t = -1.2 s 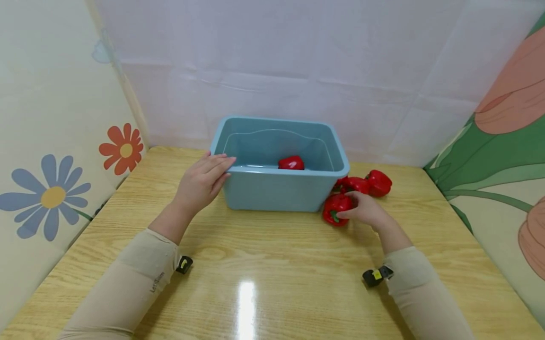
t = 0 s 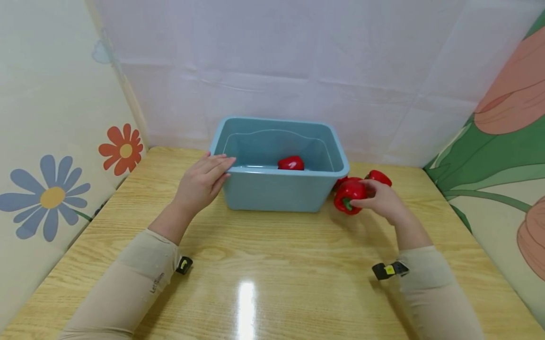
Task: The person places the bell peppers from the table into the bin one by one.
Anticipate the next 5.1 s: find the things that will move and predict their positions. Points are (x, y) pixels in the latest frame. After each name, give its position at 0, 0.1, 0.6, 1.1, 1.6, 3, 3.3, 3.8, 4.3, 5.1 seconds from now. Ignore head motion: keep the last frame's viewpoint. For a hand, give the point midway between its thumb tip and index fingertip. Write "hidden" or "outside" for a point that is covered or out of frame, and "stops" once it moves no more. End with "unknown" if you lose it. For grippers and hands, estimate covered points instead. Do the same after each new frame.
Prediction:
red bell pepper: (351, 196) (353, 195) (357, 189) (368, 179) (373, 172) (357, 150) (349, 149) (338, 147) (331, 148) (329, 151)
right hand: (346, 191) (347, 190) (354, 183) (361, 175) (367, 167) (351, 144) (344, 144) (332, 142) (325, 143) (323, 145)

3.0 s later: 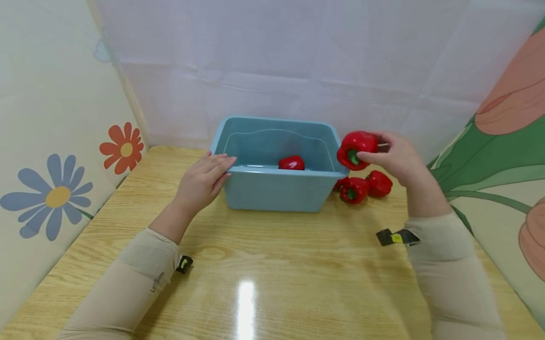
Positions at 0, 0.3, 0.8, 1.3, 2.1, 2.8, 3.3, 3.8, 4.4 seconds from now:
red bell pepper: (358, 150) (350, 149) (339, 147) (332, 148) (330, 151) hidden hidden hidden hidden
right hand: (352, 144) (344, 144) (333, 142) (326, 143) (324, 145) (323, 146) (324, 147) (326, 146) (335, 148)

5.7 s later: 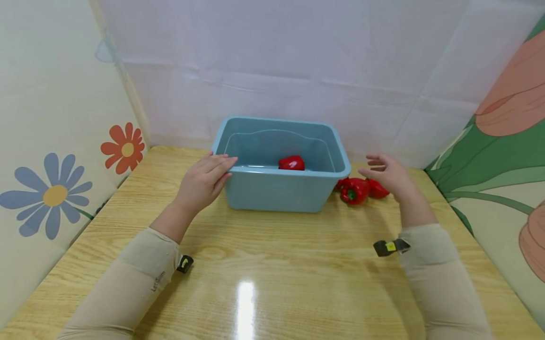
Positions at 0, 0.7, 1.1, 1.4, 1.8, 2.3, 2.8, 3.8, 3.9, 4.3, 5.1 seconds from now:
right hand: (353, 161) (356, 172) (355, 177) (355, 179) (354, 183) (353, 184) (352, 186) (348, 188) (348, 188) (347, 189) (351, 185)

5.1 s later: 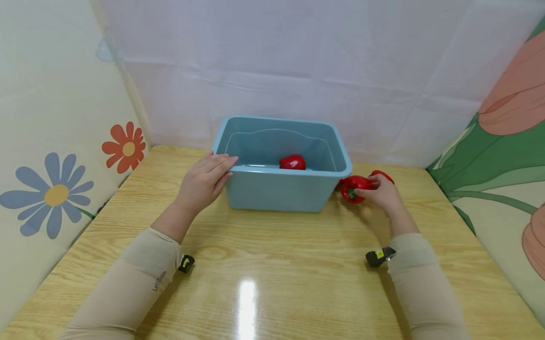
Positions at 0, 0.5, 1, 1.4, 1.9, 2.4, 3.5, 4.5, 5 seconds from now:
red bell pepper: (357, 189) (362, 181) (370, 171) (373, 165) (375, 158) (375, 152) (350, 148) (321, 150) (315, 157)
right hand: (352, 185) (357, 177) (365, 165) (370, 160) (372, 153) (373, 146) (347, 142) (316, 144) (310, 145)

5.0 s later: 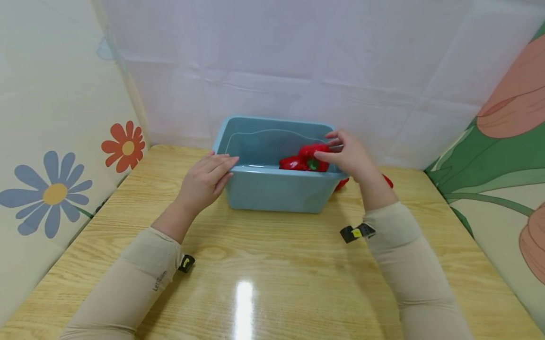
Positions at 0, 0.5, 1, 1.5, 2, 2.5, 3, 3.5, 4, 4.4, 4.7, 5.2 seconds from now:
red bell pepper: (387, 181) (387, 181) (387, 181) (387, 181) (387, 181) (387, 181) (387, 181) (387, 181) (387, 181) (377, 186) stops
right hand: (311, 146) (313, 147) (313, 147) (317, 148) (327, 146) (342, 147) (358, 153) (370, 161) (378, 170) (376, 175) (372, 175) (371, 177)

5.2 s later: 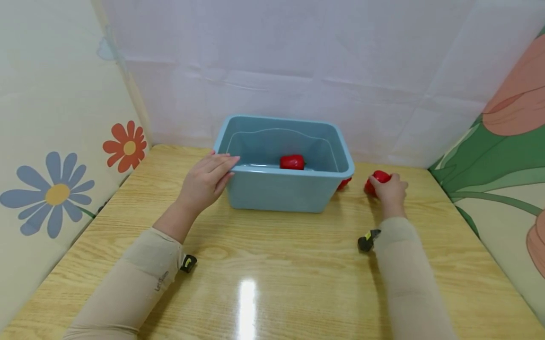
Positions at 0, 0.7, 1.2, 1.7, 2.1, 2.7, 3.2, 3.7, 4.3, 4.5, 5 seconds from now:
red bell pepper: (378, 183) (377, 184) (377, 186) (377, 186) (378, 187) (378, 185) (377, 177) (376, 168) (379, 156) (380, 152) (372, 143)
right hand: (374, 176) (372, 179) (374, 181) (375, 182) (374, 183) (375, 180) (375, 173) (374, 164) (378, 152) (379, 148) (371, 139)

